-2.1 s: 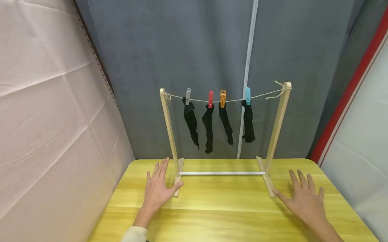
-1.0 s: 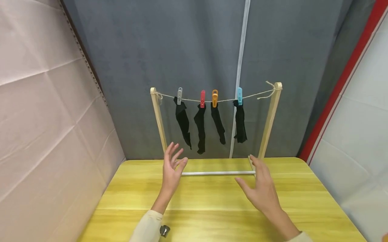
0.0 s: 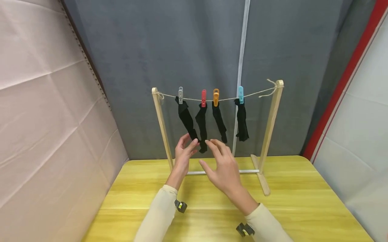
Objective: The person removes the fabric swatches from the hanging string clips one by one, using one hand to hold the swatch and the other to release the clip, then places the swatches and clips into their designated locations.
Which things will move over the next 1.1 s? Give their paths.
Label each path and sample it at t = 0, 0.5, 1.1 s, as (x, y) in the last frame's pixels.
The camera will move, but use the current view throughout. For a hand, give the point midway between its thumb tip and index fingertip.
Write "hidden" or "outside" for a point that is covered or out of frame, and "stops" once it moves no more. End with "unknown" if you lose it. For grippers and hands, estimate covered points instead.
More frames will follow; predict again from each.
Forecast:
right hand: (202, 153) (194, 137) (189, 104)

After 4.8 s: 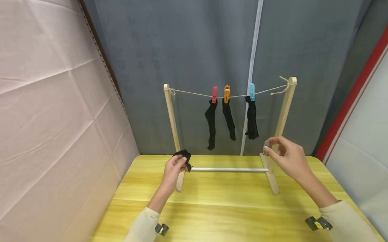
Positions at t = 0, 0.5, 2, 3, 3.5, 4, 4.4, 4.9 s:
black fabric swatch: (186, 158) (174, 162) (168, 188) (169, 189) (172, 182) stops
gray clothespin: (266, 147) (286, 164) (311, 198) (315, 203) hidden hidden hidden (319, 207)
left hand: (185, 158) (171, 162) (156, 204) (147, 203) (154, 181) (163, 170) (175, 162) (192, 159)
right hand: (267, 146) (287, 164) (310, 197) (311, 209) (306, 193) (299, 184) (284, 182) (266, 176)

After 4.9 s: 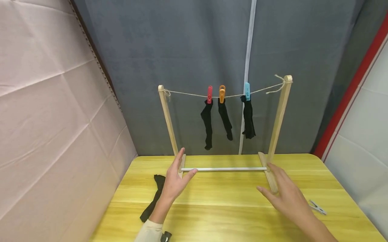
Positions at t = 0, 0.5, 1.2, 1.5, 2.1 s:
left hand: (189, 160) (204, 157) (211, 145) (213, 146) (216, 147)
right hand: (263, 176) (247, 175) (231, 168) (230, 156) (216, 113)

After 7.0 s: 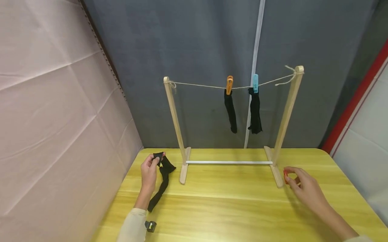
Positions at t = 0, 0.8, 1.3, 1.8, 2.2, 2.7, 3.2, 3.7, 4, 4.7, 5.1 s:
black fabric swatch: (165, 161) (158, 179) (158, 185) stops
red clothespin: (286, 177) (304, 185) (302, 193) (303, 193) (299, 195) (304, 198) stops
left hand: (158, 159) (147, 192) (149, 204) (147, 202) (146, 197) (143, 181) (150, 168) (161, 161) (170, 157) (199, 149) (211, 143)
right hand: (287, 174) (303, 181) (300, 190) (299, 195) (300, 192) (316, 177) (310, 173) (303, 167) (296, 161) (278, 154) (272, 148)

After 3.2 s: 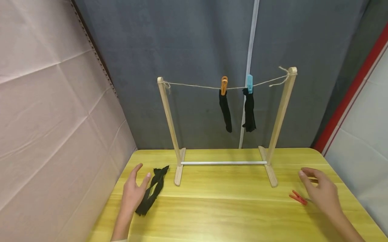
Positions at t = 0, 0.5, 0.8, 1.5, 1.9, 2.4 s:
left hand: (144, 170) (155, 163) (165, 159) (194, 150) (206, 143) (215, 140)
right hand: (303, 173) (296, 167) (289, 160) (272, 154) (266, 149) (252, 129)

